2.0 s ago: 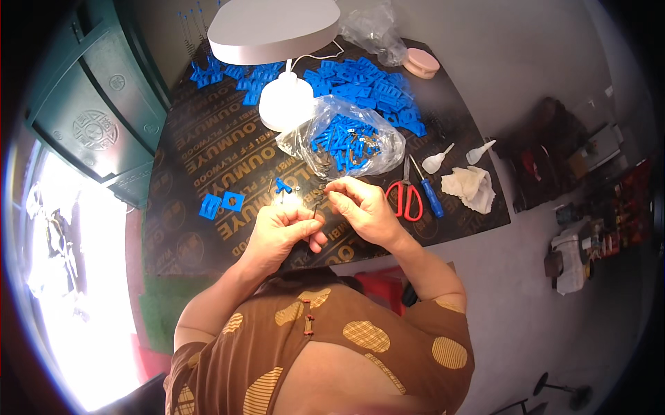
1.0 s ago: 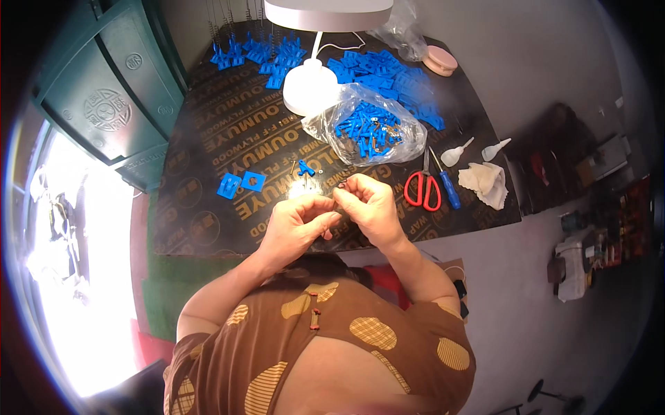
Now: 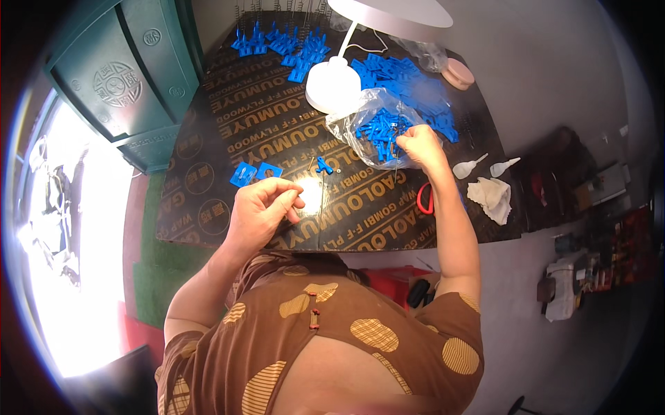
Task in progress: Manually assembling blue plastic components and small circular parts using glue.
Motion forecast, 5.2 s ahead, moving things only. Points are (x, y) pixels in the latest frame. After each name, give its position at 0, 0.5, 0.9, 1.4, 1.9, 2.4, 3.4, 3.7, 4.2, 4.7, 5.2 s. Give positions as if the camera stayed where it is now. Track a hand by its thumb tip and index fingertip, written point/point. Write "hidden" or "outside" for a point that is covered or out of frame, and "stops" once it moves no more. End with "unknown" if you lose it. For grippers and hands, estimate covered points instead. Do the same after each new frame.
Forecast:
blue ribbed plastic base: (243, 174) (243, 174) (243, 174) (245, 176) (243, 174) (242, 173) (284, 176) (319, 160) stops
left hand: (292, 192)/(300, 192) (286, 188)/(294, 189) (238, 159)/(241, 155) (236, 167)/(234, 163) (242, 178)/(234, 168) (242, 181)/(234, 170) (281, 184)/(280, 166) (319, 169)/(318, 151) (320, 166)/(323, 148) (317, 167)/(320, 154) (321, 177)/(321, 146)
right hand: (399, 142)/(405, 148) (400, 138)/(405, 142) (399, 136)/(407, 141) (360, 143)/(373, 149) (355, 146)/(350, 138) (342, 162)/(335, 155) (340, 165)/(334, 157) (332, 173)/(332, 149) (332, 172)/(332, 157) (332, 174)/(329, 162) (332, 174)/(331, 152)

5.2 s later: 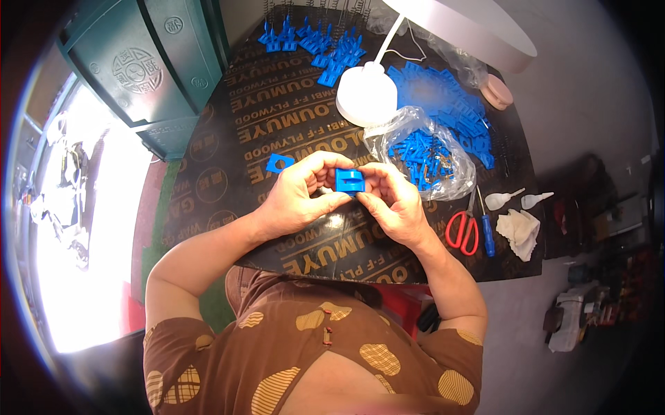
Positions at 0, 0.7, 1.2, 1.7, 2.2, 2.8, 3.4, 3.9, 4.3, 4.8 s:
blue ribbed plastic base: (350, 181) (350, 181) (352, 181) (354, 186) (350, 182) (349, 189) (362, 184) (372, 182) (362, 192) (328, 229)
left hand: (346, 201)/(350, 165) (337, 193)/(351, 160) (336, 191)/(351, 160) (339, 189)/(351, 161) (335, 182)/(345, 160) (339, 182)/(346, 159) (325, 161)/(345, 158) (269, 111)/(281, 110) (274, 165)/(278, 151) (270, 173)/(270, 157)
right hand: (358, 196)/(360, 172) (359, 198)/(365, 176) (359, 199)/(362, 172) (358, 200)/(360, 176) (354, 203)/(358, 161) (351, 207)/(355, 169) (370, 200)/(354, 171) (371, 196)/(364, 167) (358, 203)/(359, 167) (334, 237)/(334, 203)

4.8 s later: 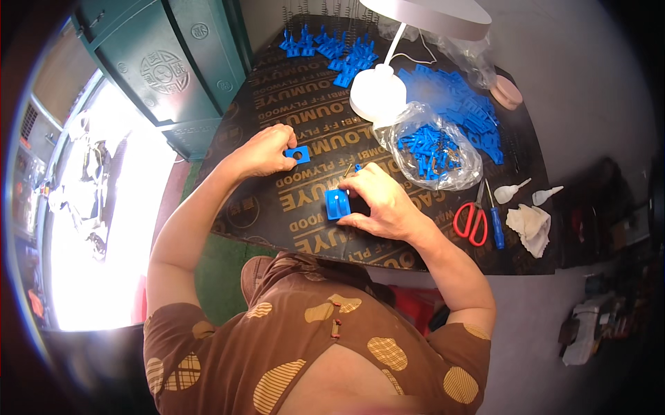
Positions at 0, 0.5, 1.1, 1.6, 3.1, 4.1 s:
blue ribbed plastic base: (337, 203) (330, 195) (333, 181) stops
blue plastic plate with round hole: (297, 156) (304, 149) (377, 152) (378, 162) (390, 197) (381, 175)
left hand: (289, 164)/(289, 149) (300, 150)/(294, 144) (375, 150)/(368, 151) (366, 148)/(373, 161) (363, 182)/(393, 201) (352, 168)/(383, 177)
right hand: (345, 221)/(345, 188) (337, 211)/(339, 180) (395, 155)/(389, 161) (396, 155)/(391, 163) (409, 144)/(393, 152) (407, 146)/(394, 158)

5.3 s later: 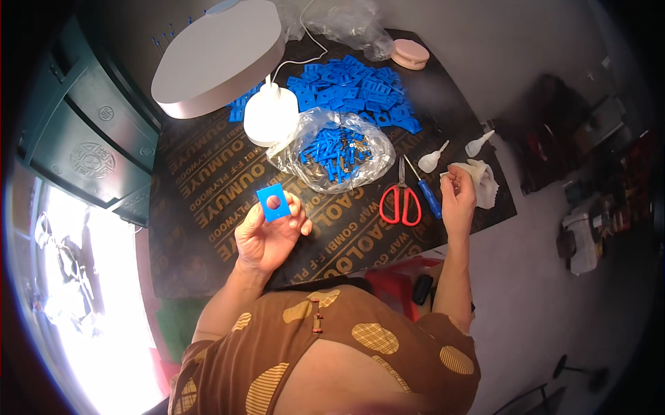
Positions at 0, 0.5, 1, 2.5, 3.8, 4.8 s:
white glue bottle with nozzle: (431, 161) (431, 159) (422, 159) (344, 187) (331, 180) (337, 181)
left hand: (252, 206)/(283, 198) (252, 205)/(283, 198) (250, 206)/(272, 206) (250, 205)/(286, 205) stops
right hand: (447, 177)/(449, 169) (434, 168)/(439, 155) (419, 165)/(419, 154) (359, 193)/(352, 183) (352, 176)/(337, 174) (353, 181)/(345, 178)

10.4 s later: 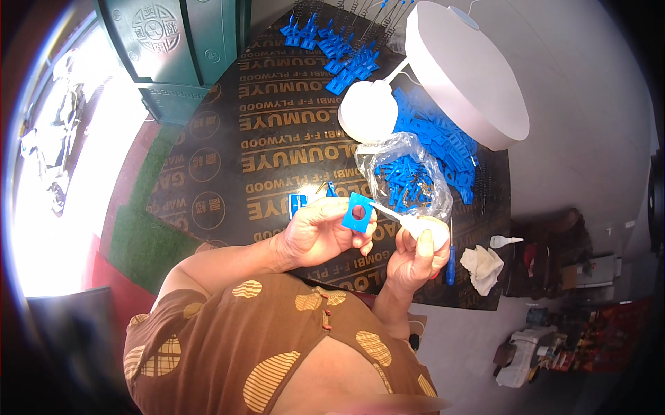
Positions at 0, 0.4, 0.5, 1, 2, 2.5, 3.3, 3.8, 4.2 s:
white glue bottle with nozzle: (423, 227) (423, 227) (423, 227) (415, 220) (406, 225) stops
right hand: (427, 234)/(424, 223) (427, 235)/(424, 224) (427, 233)/(424, 224) (428, 225)/(417, 218) (412, 231)/(406, 221) (412, 232)/(407, 223) (414, 233)/(408, 230) (413, 234)/(412, 225) (414, 233)/(409, 224)

